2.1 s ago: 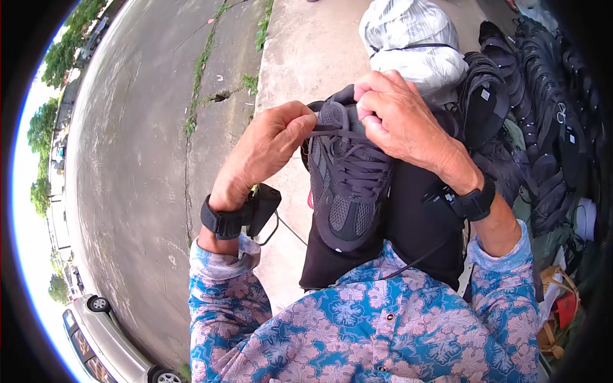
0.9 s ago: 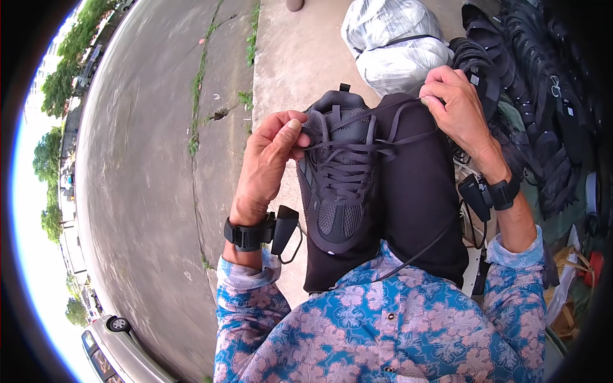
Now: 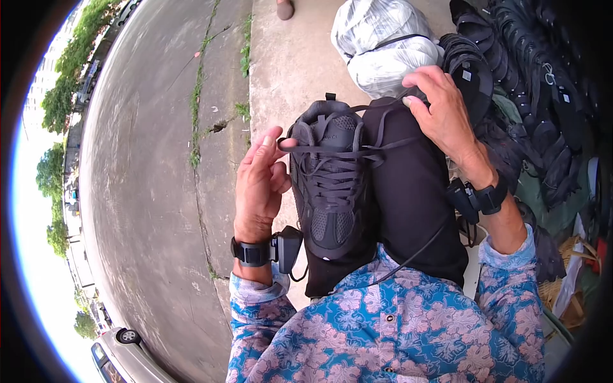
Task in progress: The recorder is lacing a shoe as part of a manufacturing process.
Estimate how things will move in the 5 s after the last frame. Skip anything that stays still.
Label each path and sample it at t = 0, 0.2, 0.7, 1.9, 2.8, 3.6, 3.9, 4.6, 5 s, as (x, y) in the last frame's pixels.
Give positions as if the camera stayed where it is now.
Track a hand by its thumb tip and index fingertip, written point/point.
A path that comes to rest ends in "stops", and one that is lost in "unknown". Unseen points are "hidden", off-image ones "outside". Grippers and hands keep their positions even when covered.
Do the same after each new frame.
dark grey sneaker upper: (331, 178) (327, 180) (336, 191) (327, 180) stops
dark flat shoelace: (340, 152) (332, 154) (352, 165) (326, 153) (336, 155) (329, 159) (327, 157) (331, 164) (332, 168)
left hand: (266, 140)/(278, 128) (258, 131)/(261, 129) (348, 143)/(352, 135) (260, 99)/(260, 100) (317, 168)/(305, 164) (295, 163)/(300, 170) (293, 159)/(301, 168) (291, 171)/(298, 177) (288, 168)/(297, 175)
right hand: (408, 98)/(409, 92) (374, 140)/(377, 138) (368, 142)/(371, 138) (363, 153)/(363, 147) (389, 174)/(388, 164) (366, 169)/(359, 161) (367, 167)/(360, 158) (380, 198)/(380, 187) (381, 189)/(392, 185)

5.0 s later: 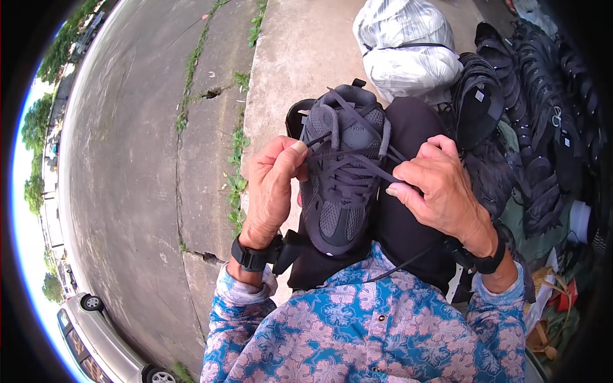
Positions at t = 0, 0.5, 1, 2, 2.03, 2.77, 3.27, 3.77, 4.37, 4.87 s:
dark grey sneaker upper: (342, 170) (342, 170) (343, 170) (176, 50) (175, 46) hidden hidden (344, 60) hidden hidden
dark grey sneaker upper: hidden hidden hidden (324, 107) (324, 107) (290, 123) (323, 113) (320, 187) (325, 149) (348, 172)
dark flat shoelace: (348, 156) (350, 163) (348, 160) hidden hidden hidden hidden (352, 26) hidden hidden
left hand: (300, 146)/(308, 157) (287, 170)/(291, 184) (282, 134)/(287, 148) (164, 23)/(195, 16) (161, 20)/(195, 14) unknown
right hand: (393, 188)/(406, 186) (385, 198)/(397, 196) (389, 186)/(401, 187) (449, 115)/(443, 108) (445, 113)/(439, 106) (263, 108)/(300, 94) (356, 90)/(327, 75) (350, 169)/(331, 149) (344, 181)/(361, 160) (353, 173)/(360, 165)

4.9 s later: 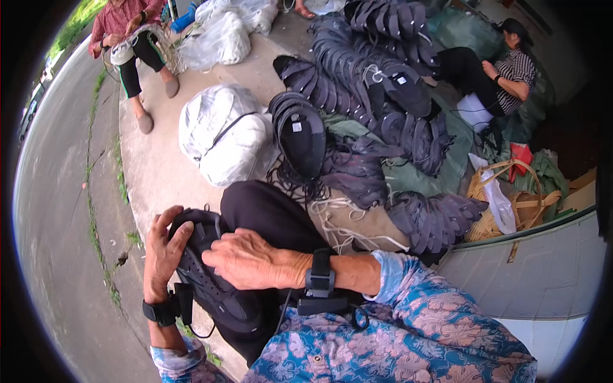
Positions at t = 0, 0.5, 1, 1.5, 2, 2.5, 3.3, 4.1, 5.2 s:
dark flat shoelace: hidden hidden hidden (342, 141) (257, 153) (252, 168) (183, 143) (197, 299) (221, 291)
left hand: (186, 227)/(180, 211) (165, 238)/(172, 226) (169, 232)/(177, 225) (174, 220)/(175, 216) (222, 173)/(246, 192) (213, 119)/(229, 124) (57, 234)/(55, 233) (181, 308)/(199, 318) (190, 242)/(187, 233)
right hand: (219, 271)/(218, 263) (249, 192)/(255, 188) (333, 168)/(339, 165) (338, 152)/(344, 147) (266, 157)/(262, 156) (291, 216)/(287, 206) (476, 56)/(474, 50) (213, 291)/(214, 287) (217, 261)/(219, 257)

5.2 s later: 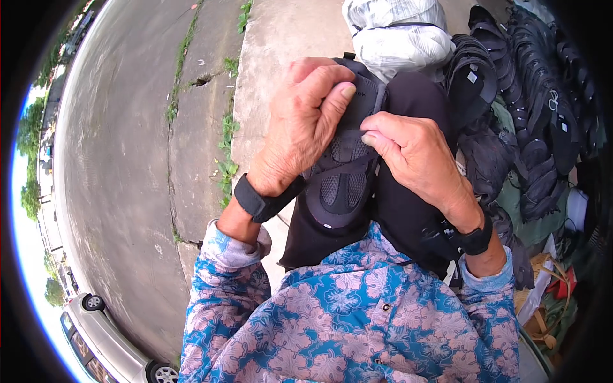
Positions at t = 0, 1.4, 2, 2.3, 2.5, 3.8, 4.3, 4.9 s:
dark grey sneaker upper: (347, 144) (337, 142) (338, 142) (340, 143) (340, 142) (341, 129) (334, 110) (332, 114)
dark flat shoelace: (343, 169) (351, 166) (356, 169) (350, 168) (350, 168) (381, 147) (383, 131) (427, 121)
left hand: (351, 92)/(350, 80) (327, 160)/(321, 155) (337, 168)/(332, 165) (335, 158)/(331, 159) (332, 157)/(327, 158) (365, 175)/(366, 161) (352, 168)/(366, 150) (362, 155)/(370, 144)
right hand: (367, 134)/(370, 131) (369, 185)/(375, 185) (370, 185)/(375, 187) (369, 179)/(378, 178) (370, 175)/(378, 172) (400, 144)/(406, 138) (414, 129)/(418, 122) (487, 112)/(483, 119)

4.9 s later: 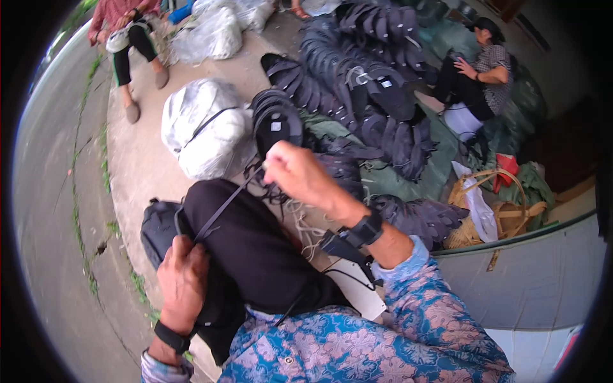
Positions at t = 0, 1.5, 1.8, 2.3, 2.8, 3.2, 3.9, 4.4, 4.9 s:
dark grey sneaker upper: (170, 244) (176, 249) (184, 263) stops
dark flat shoelace: (225, 208) (211, 232) (213, 238) (145, 305) (162, 358) (169, 359) (188, 275) stops
left hand: (203, 260)/(201, 250) (217, 267)/(209, 254) (131, 265)/(149, 271) unknown
right hand: (267, 160)/(272, 166) (222, 214)/(220, 211) (295, 157)/(293, 158) (395, 117)/(388, 103) (233, 102)/(229, 95) (410, 123)/(407, 119) (215, 249)/(212, 247) (216, 260)/(212, 262) (209, 260)/(198, 253)

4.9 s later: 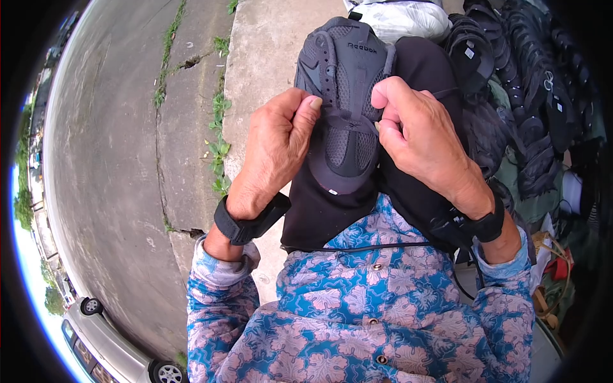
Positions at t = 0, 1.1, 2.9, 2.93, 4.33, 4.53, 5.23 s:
dark flat shoelace: (347, 119) (355, 125) (378, 119) (381, 120) (371, 116) (374, 118) (368, 101)
left hand: (317, 99)/(310, 114) (328, 95)/(342, 65) (338, 122)/(326, 93) (347, 118)/(335, 92) (374, 110)/(360, 118) (370, 115)/(365, 111) (368, 113)/(355, 117)
right hand: (385, 118)/(381, 103) (373, 89)/(366, 78) (417, 27)/(414, 25) (416, 32)/(413, 29) (382, 132)/(388, 108) (384, 133)/(390, 111) (381, 139)/(393, 141)

